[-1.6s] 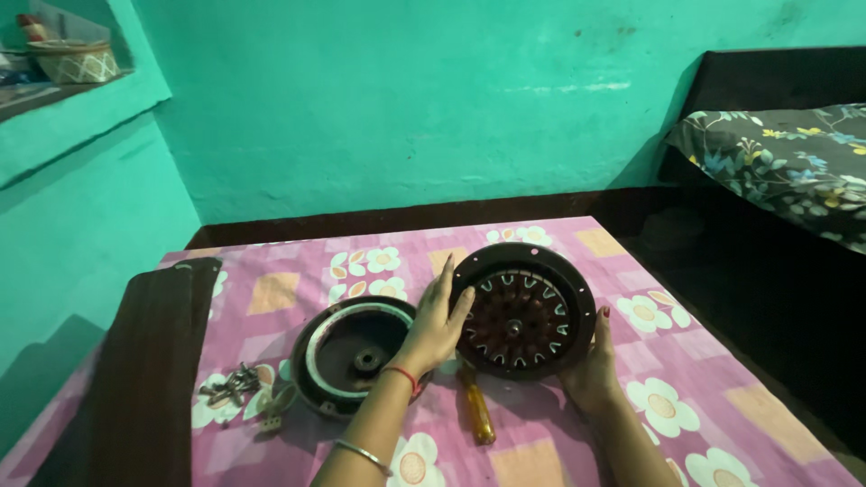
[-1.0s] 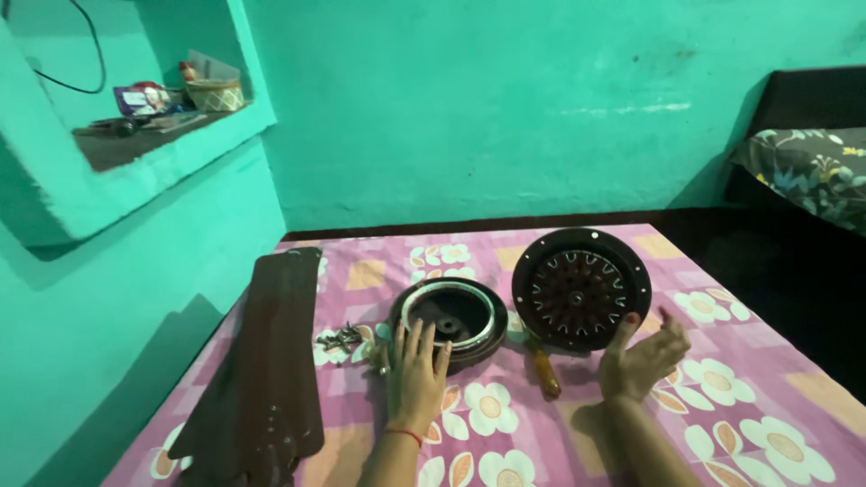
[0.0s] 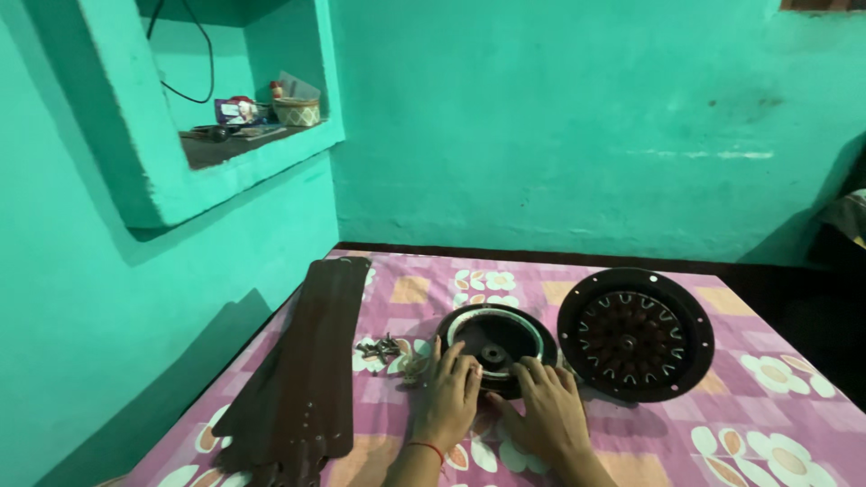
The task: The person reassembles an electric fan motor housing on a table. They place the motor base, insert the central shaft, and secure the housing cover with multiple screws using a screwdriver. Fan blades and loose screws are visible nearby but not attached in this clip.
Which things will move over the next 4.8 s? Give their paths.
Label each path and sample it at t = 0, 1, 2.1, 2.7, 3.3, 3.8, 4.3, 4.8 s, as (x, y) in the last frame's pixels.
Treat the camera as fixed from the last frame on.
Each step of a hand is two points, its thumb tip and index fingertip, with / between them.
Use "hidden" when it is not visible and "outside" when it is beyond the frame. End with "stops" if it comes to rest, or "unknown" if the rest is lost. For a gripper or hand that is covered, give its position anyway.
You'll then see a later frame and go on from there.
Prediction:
yellow-handled screwdriver: hidden hidden (581, 367) (527, 375) (493, 313) (500, 315) (504, 312) (551, 263)
left hand: (478, 370)/(473, 366) (461, 357)/(462, 356) (493, 405)/(486, 391) (534, 389)/(526, 357) (493, 306)/(475, 260) (502, 310)/(490, 263) (520, 309)/(507, 262) (562, 258)/(554, 209)
right hand: (496, 397)/(515, 360) (547, 377)/(552, 356) (589, 359)/(602, 347) (530, 381)/(545, 358) (544, 369)/(555, 368) (545, 366)/(560, 359) (543, 368)/(564, 354) (543, 368)/(559, 349)

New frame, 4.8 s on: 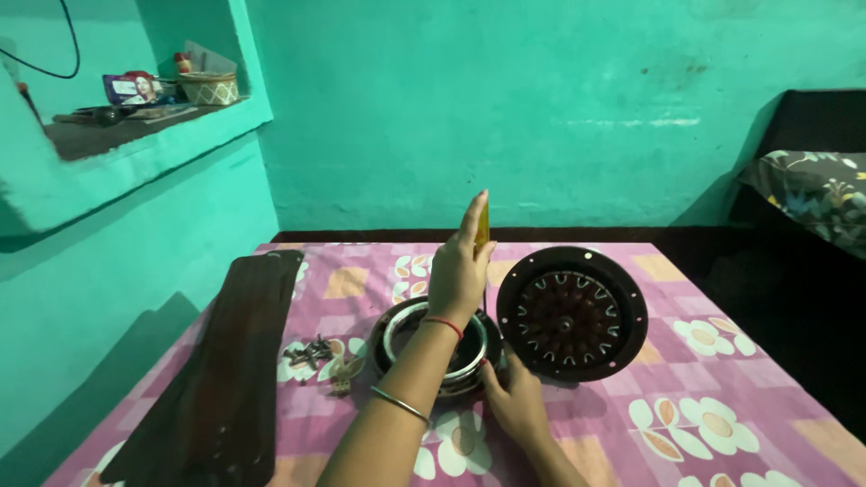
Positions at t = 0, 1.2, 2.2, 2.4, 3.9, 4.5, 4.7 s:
yellow-handled screwdriver: (483, 250) (417, 232) (365, 263) (368, 258) (429, 290) (420, 288) (399, 276)
left hand: (495, 244)/(481, 191) (428, 227)/(415, 182) (384, 255)/(370, 208) (390, 245)/(378, 199) (446, 288)/(443, 248) (442, 283)/(433, 248) (430, 272)/(413, 234)

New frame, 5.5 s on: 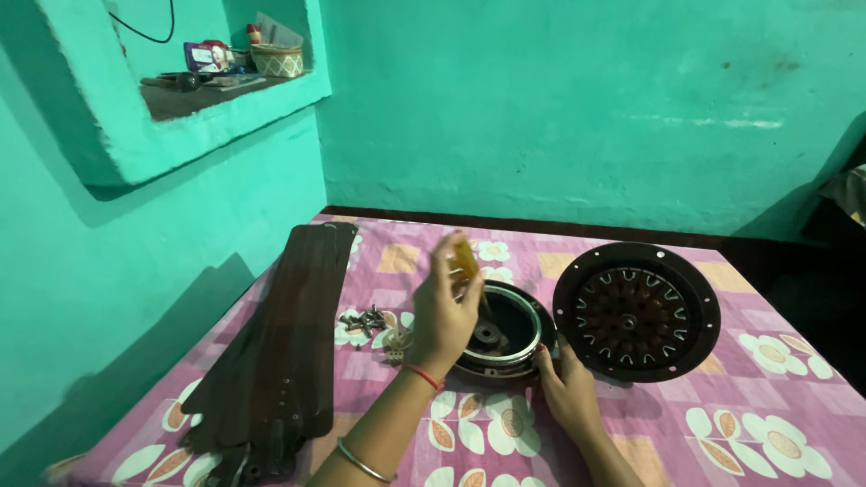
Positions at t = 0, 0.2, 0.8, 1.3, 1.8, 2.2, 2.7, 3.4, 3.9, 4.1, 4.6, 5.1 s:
round dark motor cover with long shaft: (636, 311) (636, 311) (636, 311) (636, 311) (636, 311) (636, 311) (636, 311) (642, 311) (645, 328) (632, 332) (611, 330) (515, 302)
yellow-handled screwdriver: (474, 277) (455, 289) (393, 354) (421, 358) (446, 393) stops
left hand: (482, 270)/(459, 231) (440, 274)/(393, 253) (376, 305)/(351, 296) (425, 327)/(398, 291) (425, 333)/(423, 322) (460, 330)/(440, 297) (514, 352)/(500, 312) (652, 282)/(601, 223) (626, 261)/(610, 258) (617, 296)/(601, 287) (525, 298)/(512, 269) (420, 271)/(430, 270)
right hand: (542, 349)/(556, 332) (557, 339)/(558, 334) (549, 346)/(557, 335) (545, 348)/(557, 336) (544, 351)/(556, 337) (556, 344)/(568, 333) (711, 337)/(731, 343) (697, 331)/(664, 323) (665, 280)/(645, 294) (660, 264)/(638, 288) (683, 239)/(650, 279) (544, 219)/(534, 256)

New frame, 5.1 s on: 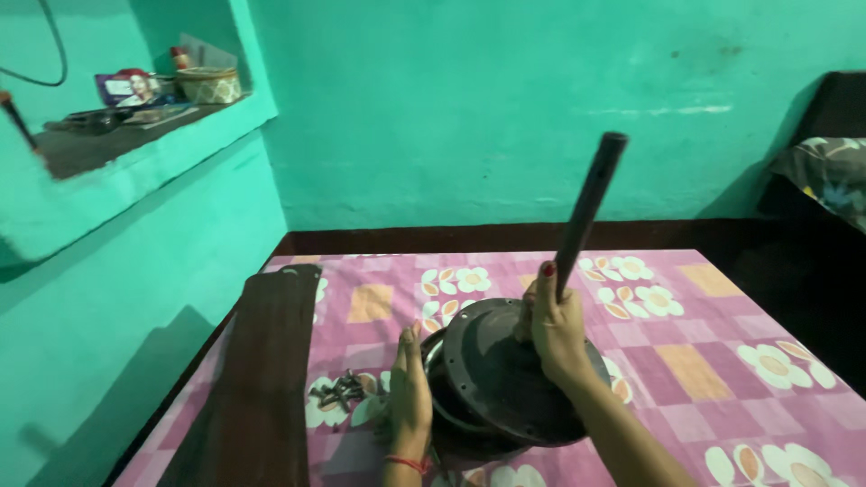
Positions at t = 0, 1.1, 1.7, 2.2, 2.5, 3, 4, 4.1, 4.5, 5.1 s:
round dark motor cover with long shaft: (522, 368) (484, 376) (484, 373) (485, 377) (485, 367) (491, 377) stops
round motor base with silver ring: (444, 392) (444, 392) (444, 392) (444, 392) (492, 459) (496, 448) stops
left hand: (404, 334)/(415, 323) (416, 335)/(414, 323) (427, 345)/(419, 330) (426, 349)/(419, 336) (414, 353)/(413, 343) (327, 399)/(327, 382) (290, 425)/(283, 413) (309, 423)/(302, 410) (341, 426)/(333, 389) (333, 407)/(337, 397)
right hand: (549, 268)/(539, 310) (478, 294)/(482, 331) (476, 294)/(478, 329) (483, 304)/(474, 331) (538, 344)/(532, 332) (561, 383)/(568, 363) (563, 390)/(567, 373) stops

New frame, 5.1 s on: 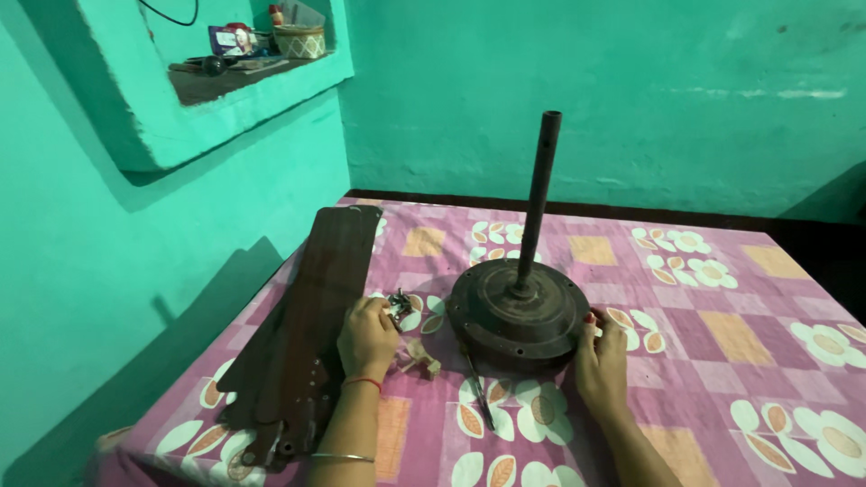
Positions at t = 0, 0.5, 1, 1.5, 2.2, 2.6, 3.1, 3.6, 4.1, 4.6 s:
yellow-handled screwdriver: (474, 376) (474, 376) (480, 384) (431, 343) (521, 266) (529, 269) (544, 283) (536, 277) (598, 252) (607, 255)
left hand: (384, 312)/(388, 306) (422, 305)/(418, 300) (484, 362)/(464, 295) (439, 319)/(433, 321) (521, 272)/(489, 202) (528, 280)/(504, 210) (551, 287)/(544, 216) (534, 261)/(526, 221) (587, 222)/(583, 256) (596, 224)/(585, 257)
right hand: (589, 325)/(594, 312) (589, 320)/(593, 310) (588, 322)/(594, 311) (586, 323)/(593, 312) (581, 323)/(600, 306) (576, 324)/(597, 307) (524, 376)/(596, 296) (526, 372)/(609, 294) (530, 374)/(582, 306) (531, 374)/(571, 307)

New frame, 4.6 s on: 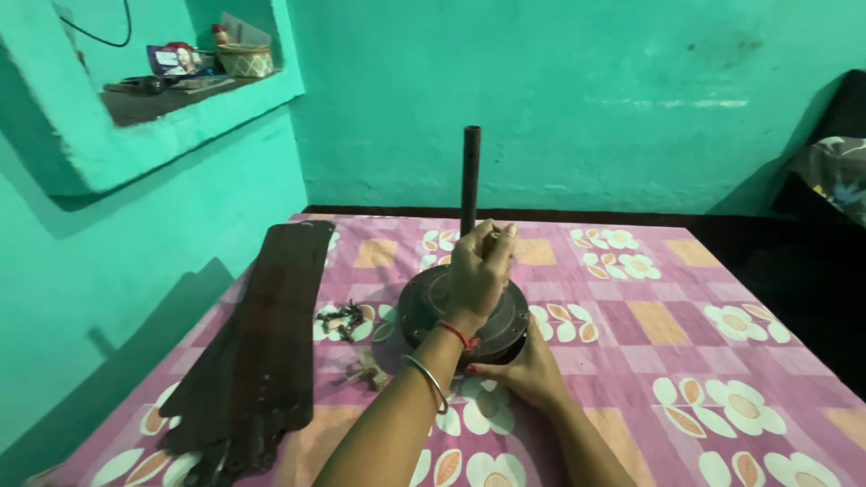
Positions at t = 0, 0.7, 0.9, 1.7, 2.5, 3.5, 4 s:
yellow-handled screwdriver: (491, 249) (407, 394) (383, 393) stops
small dark screw: hidden hidden hidden hidden (334, 324) (404, 316) (464, 345)
left hand: (513, 224)/(506, 255) (383, 334)/(386, 320) (378, 356)/(389, 340) (328, 311)/(332, 304) (329, 330)/(332, 321) (403, 317)/(397, 312) (465, 353)/(458, 346)
right hand: (469, 370)/(505, 304) (517, 321)/(534, 302) (516, 321)/(533, 300) (378, 359)/(371, 340) (360, 363)/(346, 340) (522, 296)/(521, 284) (529, 307)/(531, 301)

